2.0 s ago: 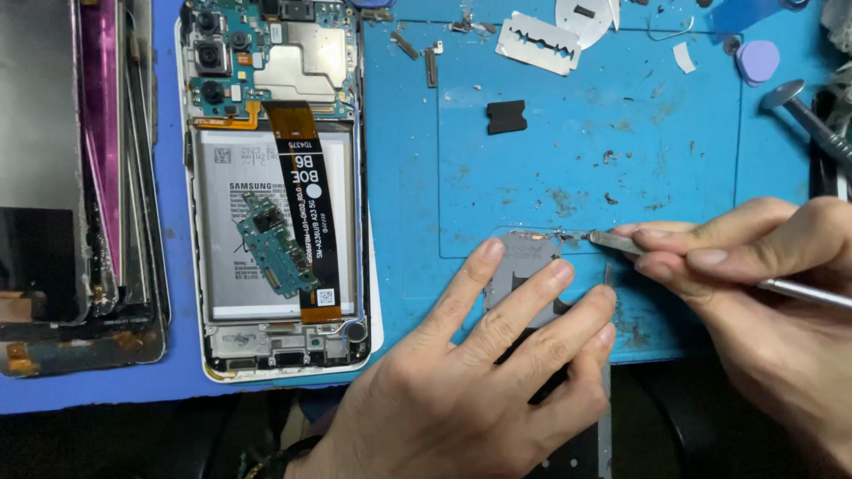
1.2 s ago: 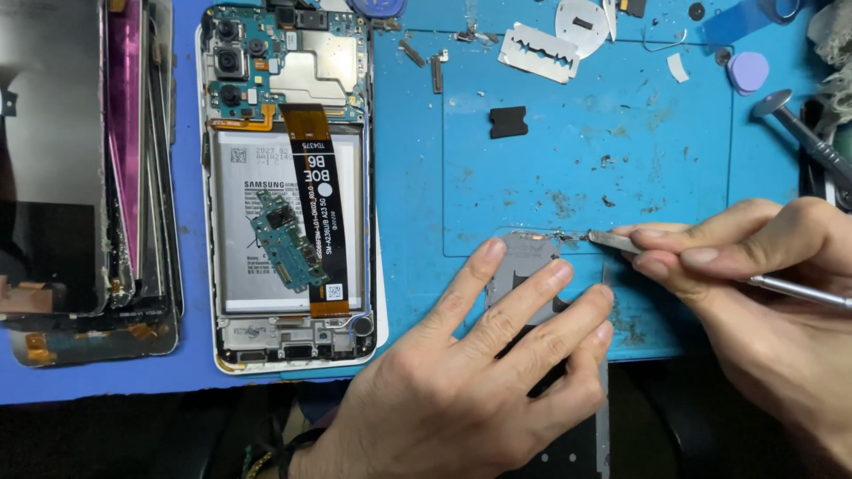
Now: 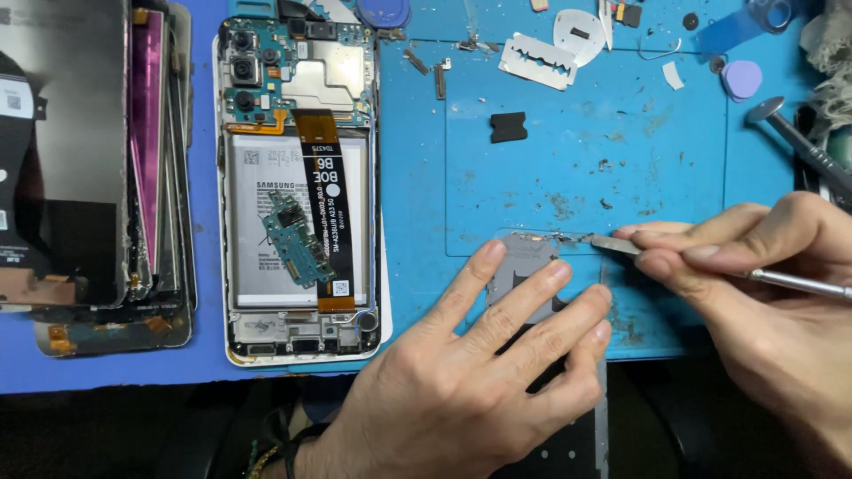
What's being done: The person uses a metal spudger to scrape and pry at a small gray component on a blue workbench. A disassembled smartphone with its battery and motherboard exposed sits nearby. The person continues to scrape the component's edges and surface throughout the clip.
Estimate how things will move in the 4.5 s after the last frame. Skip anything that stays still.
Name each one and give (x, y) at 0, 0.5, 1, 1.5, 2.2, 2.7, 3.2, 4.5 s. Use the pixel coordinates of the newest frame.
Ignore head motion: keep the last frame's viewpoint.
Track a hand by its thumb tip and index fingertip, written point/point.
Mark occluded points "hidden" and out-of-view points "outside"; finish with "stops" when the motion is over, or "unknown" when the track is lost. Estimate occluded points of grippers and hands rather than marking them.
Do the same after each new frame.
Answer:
metal spudger with flat blade: (767, 275) (758, 275) (754, 271) (793, 265) (758, 282) (752, 285) (739, 286) (752, 289)
right hand: (659, 266)/(727, 272) (652, 266)/(719, 270) (648, 264)/(715, 269) (702, 249)/(751, 240) (650, 267)/(714, 273) (643, 270)/(708, 274) (629, 272)/(696, 280) (643, 267)/(710, 282)

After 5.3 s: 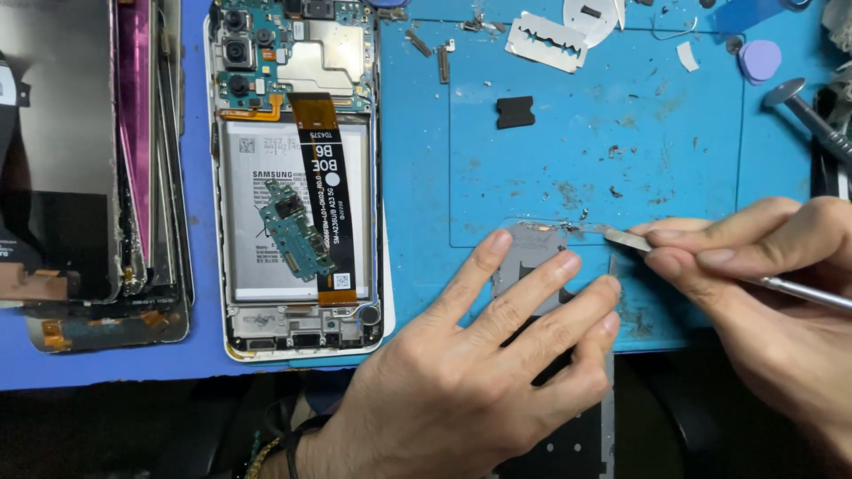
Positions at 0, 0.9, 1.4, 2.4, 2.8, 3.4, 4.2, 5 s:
metal spudger with flat blade: (776, 283) (768, 284) (768, 291) (763, 293) (777, 304) (768, 301) (772, 306) (761, 297)
right hand: (664, 258)/(738, 269) (652, 255)/(723, 265) (650, 266)/(720, 273) (649, 262)/(727, 271) (670, 256)/(701, 288) (653, 258)/(727, 276) (667, 256)/(689, 288) (650, 265)/(710, 279)

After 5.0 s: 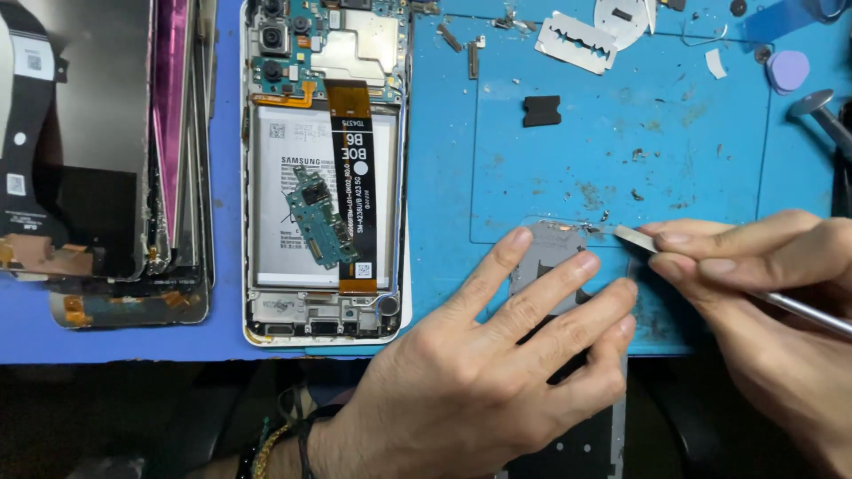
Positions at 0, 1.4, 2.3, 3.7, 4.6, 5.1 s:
metal spudger with flat blade: (780, 301) (768, 286) (757, 288) (771, 293) (758, 295) (760, 295)
right hand: (666, 265)/(729, 281) (662, 266)/(721, 269) (653, 273)/(706, 270) (665, 267)/(693, 279) (647, 277)/(711, 277) (646, 274)/(714, 280)

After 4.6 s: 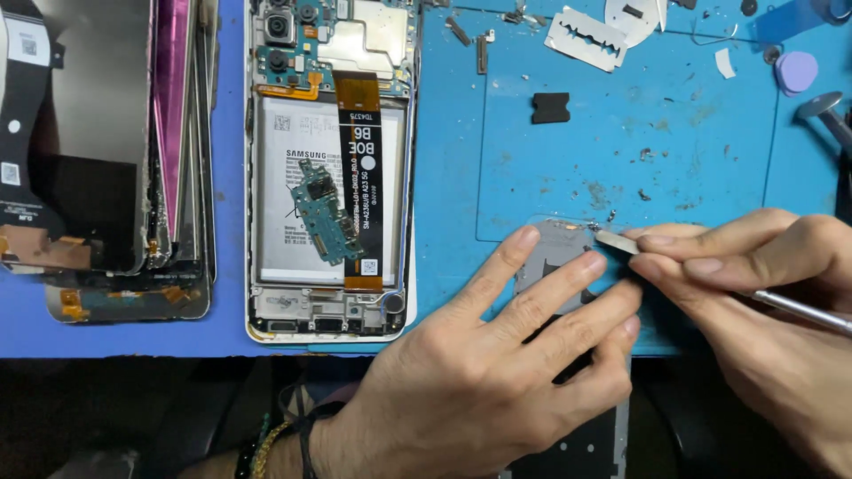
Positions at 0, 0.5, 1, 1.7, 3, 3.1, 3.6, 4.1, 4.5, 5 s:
right hand: (656, 277)/(722, 278) (655, 274)/(725, 281) (670, 270)/(733, 272) (649, 276)/(707, 273) (660, 270)/(706, 306) (639, 278)/(703, 285) (646, 276)/(713, 283) (648, 276)/(717, 289) (649, 276)/(713, 283) (644, 273)/(711, 282)

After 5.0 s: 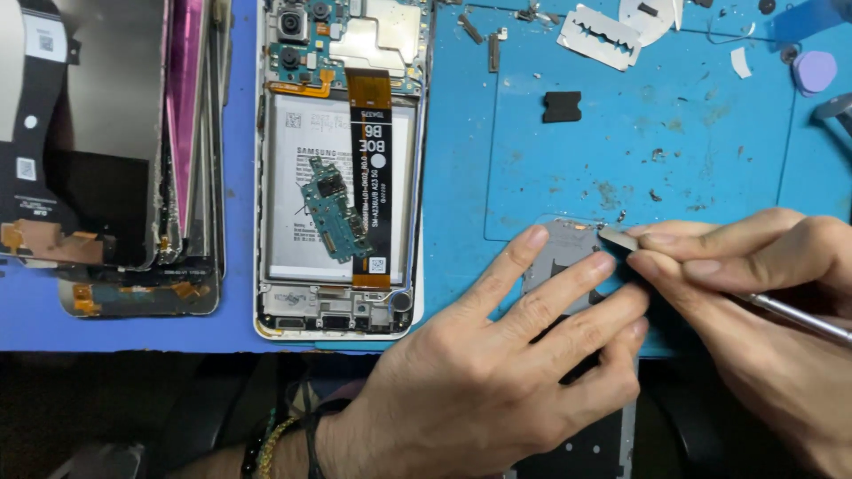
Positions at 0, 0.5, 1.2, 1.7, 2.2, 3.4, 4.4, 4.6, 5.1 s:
metal spudger with flat blade: (767, 302) (774, 305) (777, 306) (779, 311) (767, 310) (761, 317) (748, 313) stops
right hand: (650, 271)/(717, 280) (661, 271)/(713, 296) (665, 271)/(726, 291) (660, 272)/(725, 290) (652, 273)/(729, 287) (647, 266)/(712, 287) (639, 267)/(704, 291) (643, 275)/(708, 294) (644, 270)/(707, 286)

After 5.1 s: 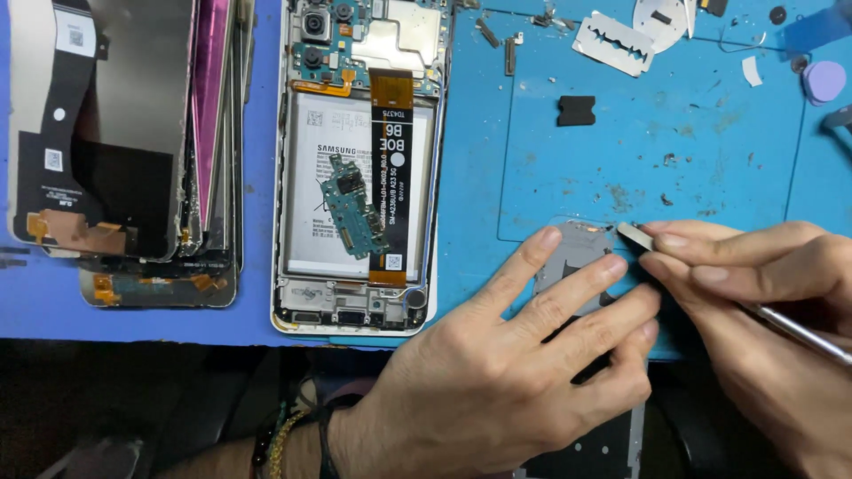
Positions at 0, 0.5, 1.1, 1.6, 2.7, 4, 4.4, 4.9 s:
metal spudger with flat blade: (764, 313) (763, 318) (760, 310) (778, 297) (768, 307) (752, 307) (758, 309) (763, 311)
right hand: (656, 273)/(720, 289) (653, 274)/(717, 295) (650, 277)/(710, 298) (656, 272)/(727, 280) (654, 270)/(717, 292) (638, 272)/(701, 295) stops

